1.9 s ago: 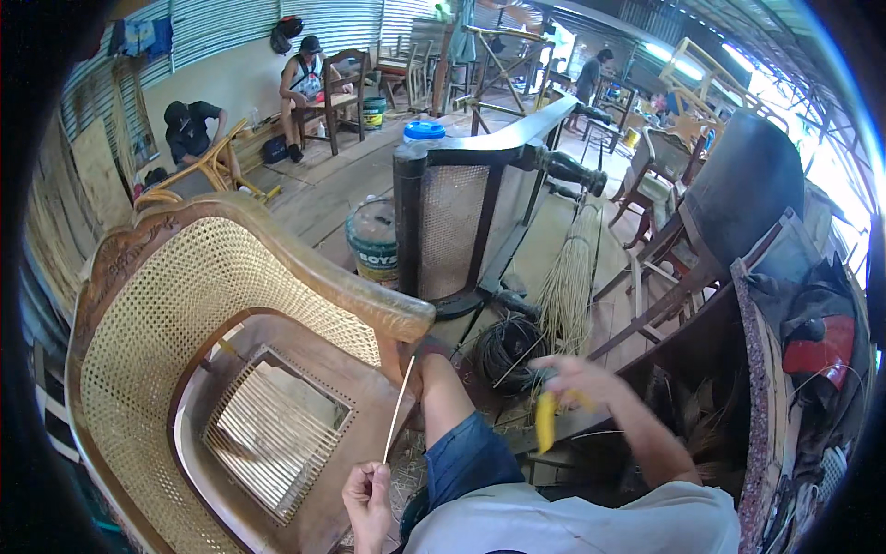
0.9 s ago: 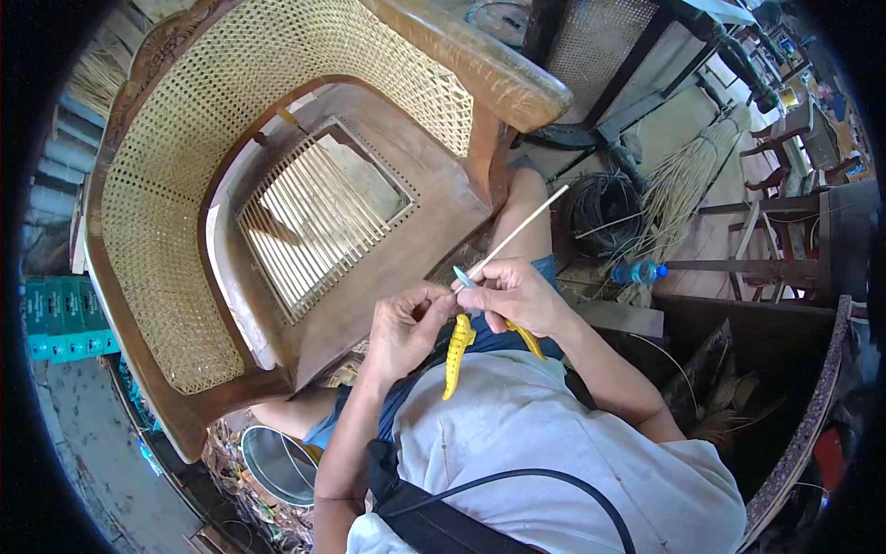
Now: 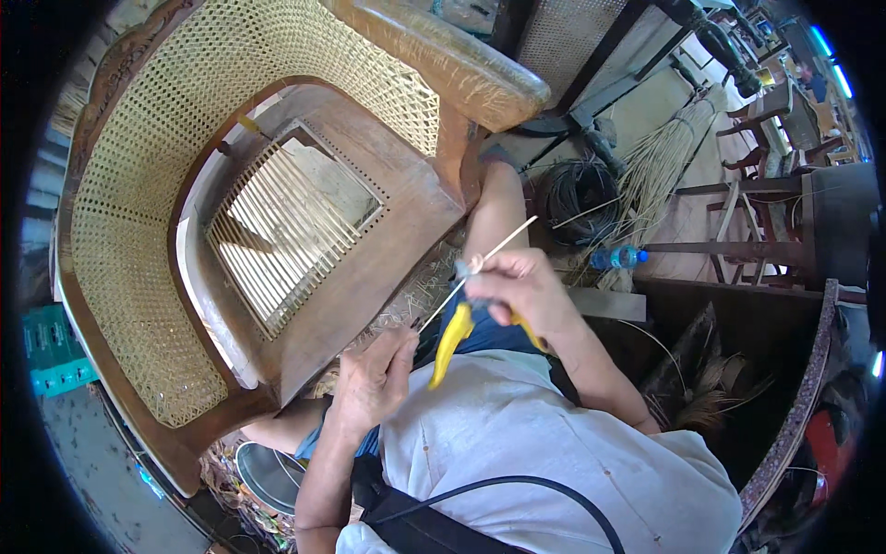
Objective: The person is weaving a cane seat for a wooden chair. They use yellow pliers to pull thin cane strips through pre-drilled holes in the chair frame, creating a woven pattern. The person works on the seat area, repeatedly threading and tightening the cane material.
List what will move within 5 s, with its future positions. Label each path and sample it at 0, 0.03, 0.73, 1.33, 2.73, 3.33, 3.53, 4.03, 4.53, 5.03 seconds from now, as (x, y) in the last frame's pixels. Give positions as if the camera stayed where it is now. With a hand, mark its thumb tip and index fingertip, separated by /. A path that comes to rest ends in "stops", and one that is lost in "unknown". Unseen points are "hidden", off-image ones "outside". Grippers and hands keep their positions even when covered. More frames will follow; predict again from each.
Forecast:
yellow-handled pliers: (468, 313) (483, 300) (487, 303) (455, 339) (557, 247) (467, 318) (491, 290) (598, 199) (492, 336) (505, 320)
thin cane strip: (471, 274) (469, 278) (505, 249) (478, 274) (458, 273) (461, 290) (462, 288) (508, 254) (462, 256) (473, 269)
left hand: (412, 347)/(413, 338) (410, 349)/(411, 342) (445, 314)/(447, 314) (441, 320)/(447, 326) (421, 322)/(427, 330) (413, 344)/(417, 344) (389, 365)/(394, 366) (402, 337)/(406, 341) (430, 302)/(436, 306) (447, 307)/(451, 311)
right hand: (475, 278)/(470, 281) (481, 276)/(476, 278) (509, 241)/(497, 260) (456, 305)/(450, 316) (553, 212)/(538, 208) (466, 289)/(460, 296) (493, 262)/(489, 270) (617, 180)/(604, 185) (490, 284)/(470, 286) (498, 274)/(479, 267)

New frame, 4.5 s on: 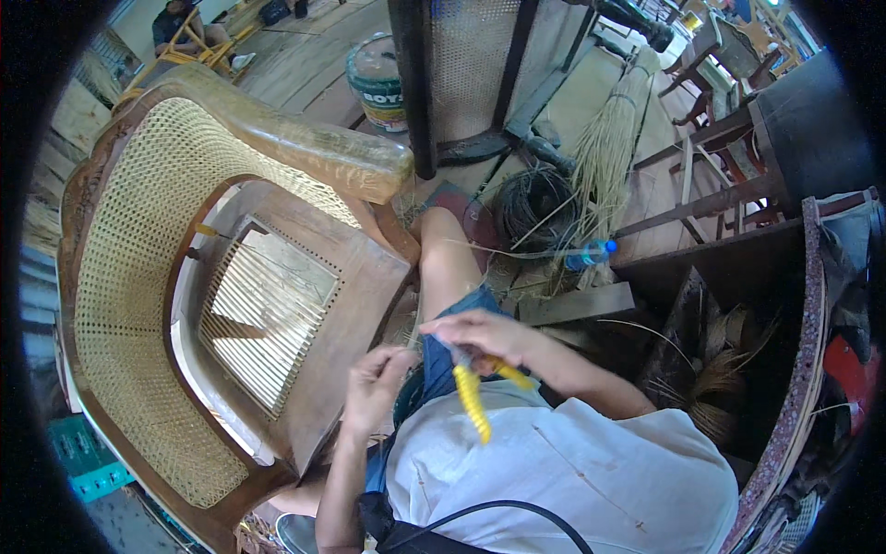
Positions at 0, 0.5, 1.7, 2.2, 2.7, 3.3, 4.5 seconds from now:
yellow-handled pliers: (468, 374) (474, 357) (486, 292) (489, 332) (446, 370) (439, 351) (440, 391)
thin cane strip: (419, 307) (431, 317) (445, 313) (410, 313) (423, 296) (430, 313) (413, 323)
left hand: (401, 357)/(408, 360) (417, 358)/(423, 360) (385, 419)/(390, 418) (394, 362)/(401, 364) (397, 365)/(406, 370) (392, 395)/(395, 396) (396, 369)/(405, 373)
right hand: (451, 327)/(436, 332) (453, 317)/(438, 314) (483, 257)/(479, 263) (473, 288)/(458, 288) (430, 326)/(423, 330) (424, 326)/(427, 336) (420, 354)/(407, 351)

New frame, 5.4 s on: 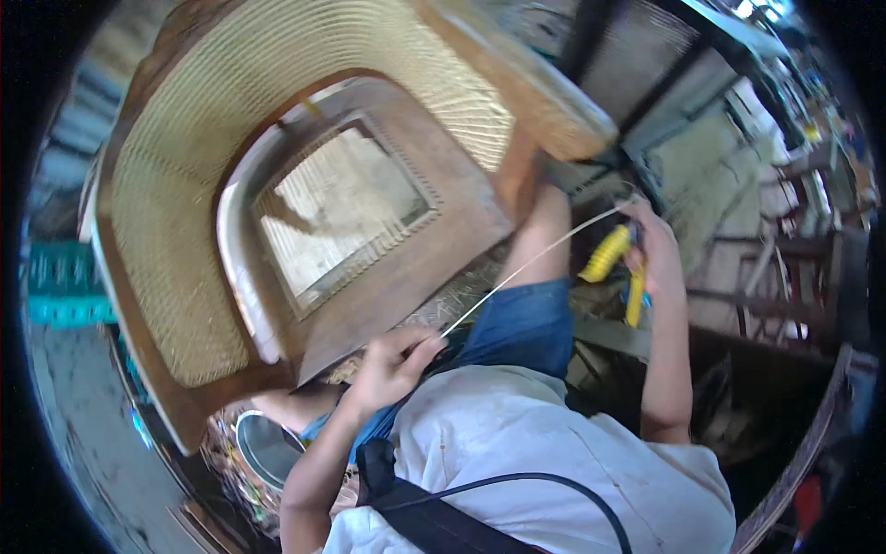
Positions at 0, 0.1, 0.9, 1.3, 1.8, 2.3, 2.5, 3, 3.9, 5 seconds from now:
yellow-handled pliers: (620, 247) (592, 298) (481, 356) (509, 317) (608, 252) (559, 273) (501, 352) (530, 319) (554, 310) (558, 295)
thin cane strip: (519, 271) (509, 256) (502, 289) (493, 296) (521, 294) (519, 282) (505, 286) (513, 301) (486, 289) (504, 306)
left hand: (436, 346)/(439, 349) (463, 322)/(464, 325) (463, 335)/(467, 339) (423, 369)/(426, 372) (414, 367)/(419, 369) (453, 335)/(457, 343) (464, 327)/(468, 336) (440, 358)/(442, 361) (451, 328)/(456, 333) (401, 384)/(403, 384)
right hand: (627, 214)/(607, 219) (593, 247)/(570, 249) (479, 322)/(474, 331) (506, 285)/(503, 297) (628, 218)/(615, 222) (562, 247)/(545, 253) (506, 304)/(495, 310) (533, 290)/(530, 302) (548, 268)/(530, 264) (560, 266)/(556, 276)

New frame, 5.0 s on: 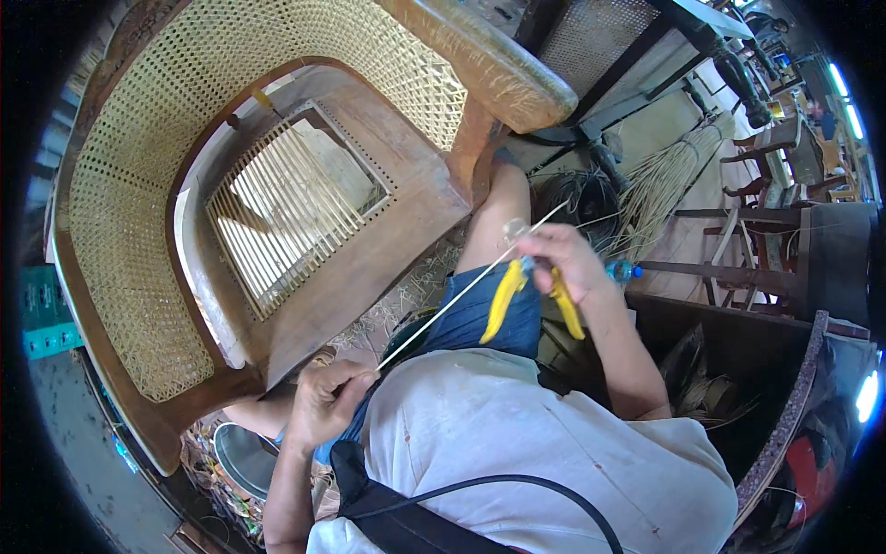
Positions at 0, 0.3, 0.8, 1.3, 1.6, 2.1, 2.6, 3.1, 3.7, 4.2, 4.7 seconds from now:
yellow-handled pliers: (522, 273) (553, 260) (503, 312) (461, 342) (520, 283) (468, 340) (443, 347) (496, 304) (532, 272) (476, 341) (462, 349)
thin cane strip: (468, 288) (434, 258) (455, 282) (472, 291) (468, 296) (466, 270) (469, 273) (470, 289) (471, 288) (477, 262) (477, 279)
left hand: (371, 378)/(373, 377) (401, 320)/(404, 322) (416, 331)/(421, 339) (424, 342)/(427, 339) (384, 368)/(386, 366) (428, 315)/(433, 321) (427, 322)/(433, 328) (396, 361)/(399, 362) (362, 381)/(365, 382) (434, 309)/(437, 314) (444, 328)/(448, 335)
right hand: (523, 243)/(519, 254) (549, 227)/(532, 227) (494, 257)/(483, 268) (455, 306)/(457, 320) (520, 257)/(517, 268) (468, 285)/(446, 289) (438, 316)/(437, 323) (494, 272)/(493, 283) (544, 235)/(535, 246) (478, 295)/(460, 292) (462, 311)/(462, 322)

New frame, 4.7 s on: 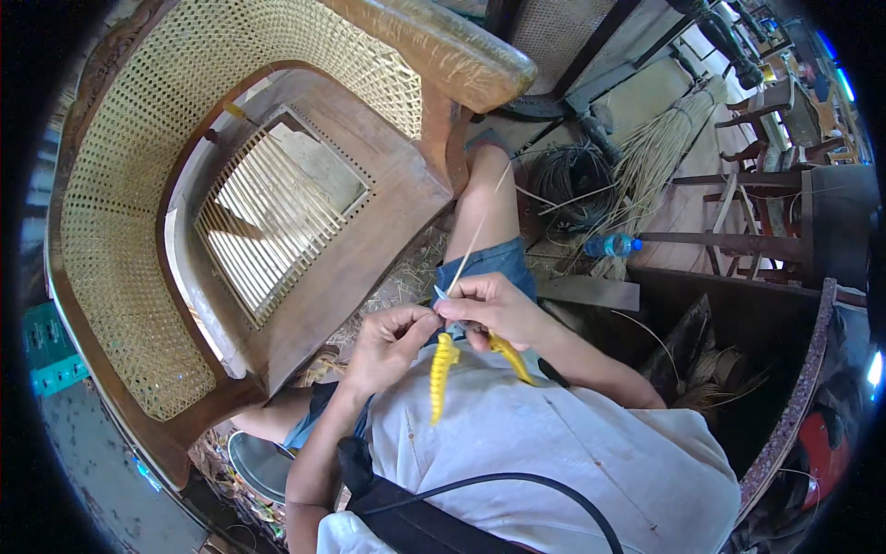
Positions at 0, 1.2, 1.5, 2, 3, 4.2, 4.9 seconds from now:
yellow-handled pliers: (451, 342) (452, 339) (476, 320) (479, 299) (559, 225) (480, 293) (463, 339)
thin cane strip: (461, 269) (464, 262) (452, 276) (460, 281) (463, 268) (457, 276) (476, 257)
left hand: (432, 322)/(437, 328) (424, 317)/(427, 320) (422, 327)/(427, 333) (406, 348)/(409, 350) (366, 372)/(371, 376) (392, 358)/(394, 362) (432, 310)/(436, 313)
right hand: (447, 303)/(449, 314) (450, 291)/(432, 294) (466, 275)/(453, 276) (474, 269)/(477, 281) (553, 199)/(536, 206) (475, 259)/(473, 271) (459, 286)/(439, 292)

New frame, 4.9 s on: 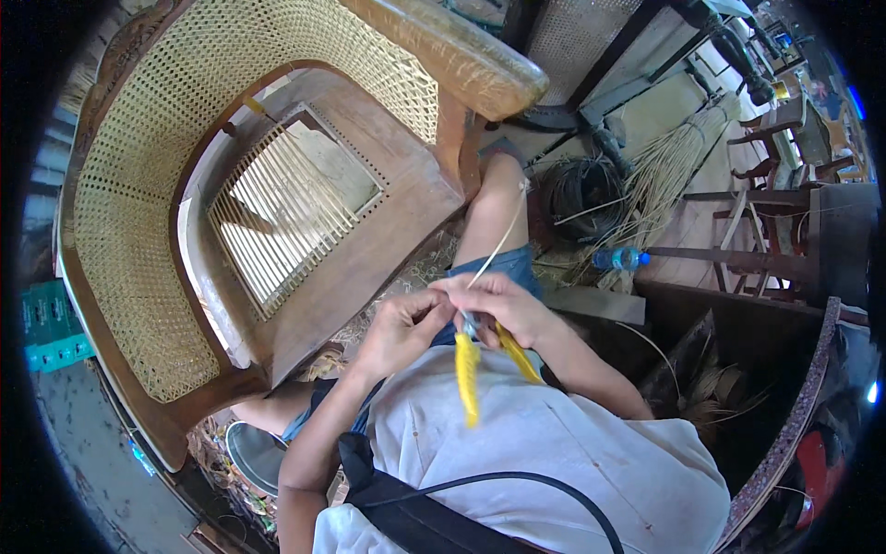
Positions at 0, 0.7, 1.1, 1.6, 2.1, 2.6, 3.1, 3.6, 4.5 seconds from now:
yellow-handled pliers: (469, 341) (450, 340) (487, 305) (547, 298) (468, 318) (459, 296) (493, 274) (706, 304) hidden
thin cane strip: (487, 262) (469, 277) (466, 286) (430, 277) (438, 225) (467, 236) (463, 261) (424, 327) (423, 287)
left hand: (441, 311)/(444, 314) (422, 333)/(424, 335) (385, 371)/(384, 376) (353, 330)/(356, 321) (359, 247)/(381, 238) (420, 276)/(425, 279) (413, 306)/(420, 306) (297, 281)/(303, 280) (396, 313)/(400, 314)
right hand: (469, 288)/(449, 293) (445, 303)/(445, 316) (486, 268)/(485, 281) (533, 256)/(521, 259) (435, 255)/(410, 271) (452, 256)/(439, 259) (497, 244)/(490, 250) (707, 282)/(706, 284) (445, 276)/(428, 275)

